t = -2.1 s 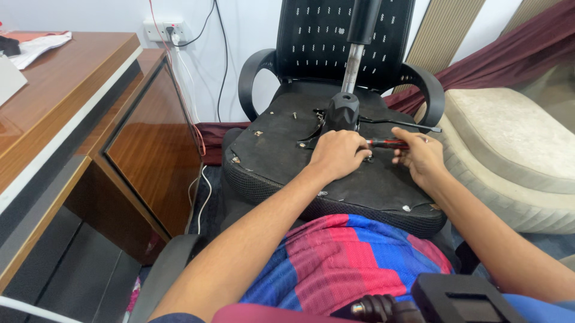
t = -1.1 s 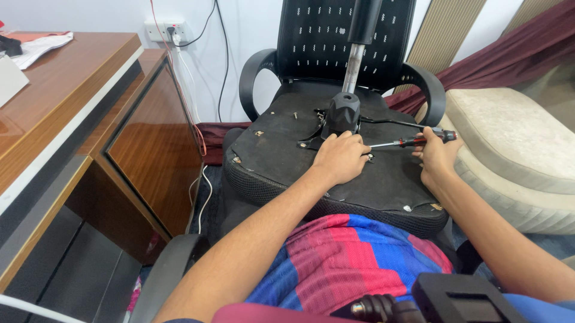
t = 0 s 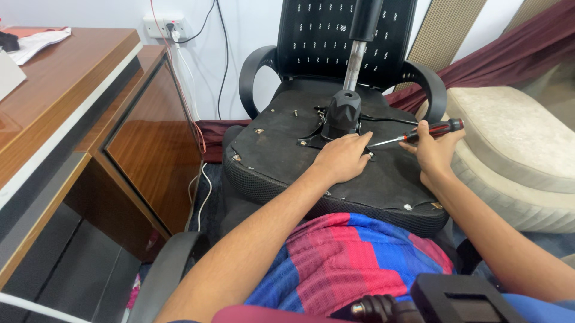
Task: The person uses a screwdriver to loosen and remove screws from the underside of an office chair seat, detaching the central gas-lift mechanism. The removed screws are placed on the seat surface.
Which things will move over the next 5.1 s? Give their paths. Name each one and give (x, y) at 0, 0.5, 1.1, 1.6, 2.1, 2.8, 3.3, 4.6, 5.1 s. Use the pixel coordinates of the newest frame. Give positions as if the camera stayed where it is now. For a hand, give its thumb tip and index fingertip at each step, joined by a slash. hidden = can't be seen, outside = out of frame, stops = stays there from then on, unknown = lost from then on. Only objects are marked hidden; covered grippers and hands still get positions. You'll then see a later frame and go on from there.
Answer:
red and black screwdriver: (416, 135) (423, 137) (435, 137) (430, 135) (403, 135) (382, 143) (411, 122) (377, 137) (378, 138)
left hand: (368, 157)/(367, 133) (368, 157)/(373, 142) (366, 158)/(372, 150) (361, 154)/(371, 148) (362, 154)/(370, 151) (377, 146)/(367, 145) (377, 145)/(372, 136) (370, 155)/(360, 154) (368, 154)/(362, 152)
right hand: (421, 124)/(446, 123) (433, 124)/(445, 129) (445, 125)/(491, 124) (438, 122)/(479, 113) (408, 125)/(433, 111) (382, 153)/(378, 141) (399, 124)/(401, 130) (374, 152)/(375, 140) (372, 159)/(372, 142)

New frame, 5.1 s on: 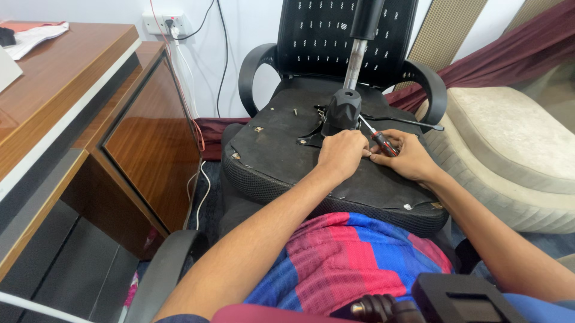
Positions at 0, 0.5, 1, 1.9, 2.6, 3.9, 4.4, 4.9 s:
red and black screwdriver: (378, 137) (380, 133) (381, 131) (390, 132) (392, 132) (379, 131) (396, 126) (400, 123)
right hand: (373, 158)/(373, 141) (373, 157)/(377, 136) (372, 156)/(378, 133) (384, 141)/(381, 135) (386, 139)/(385, 136) (377, 145)/(378, 139) (399, 123)/(393, 127) (395, 123)/(395, 119)

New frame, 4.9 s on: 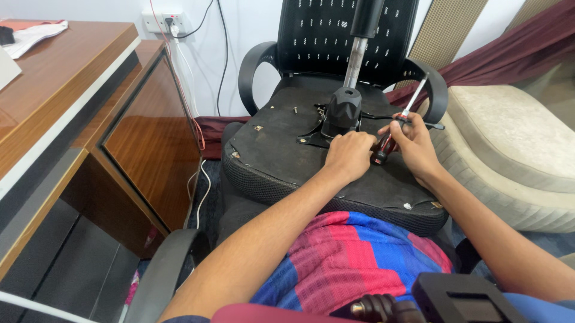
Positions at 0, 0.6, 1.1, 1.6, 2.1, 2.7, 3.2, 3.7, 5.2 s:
red and black screwdriver: (400, 121) (391, 127) (409, 153) (428, 171) (424, 168) (427, 168) (419, 166) stops
right hand: (395, 122)/(395, 118) (384, 130)/(386, 129) (389, 149)/(380, 137) (396, 165)/(399, 161) (386, 157)/(383, 151) (388, 160)/(383, 154) (379, 155)/(375, 152) (381, 154)/(386, 155) (376, 153)/(384, 154)

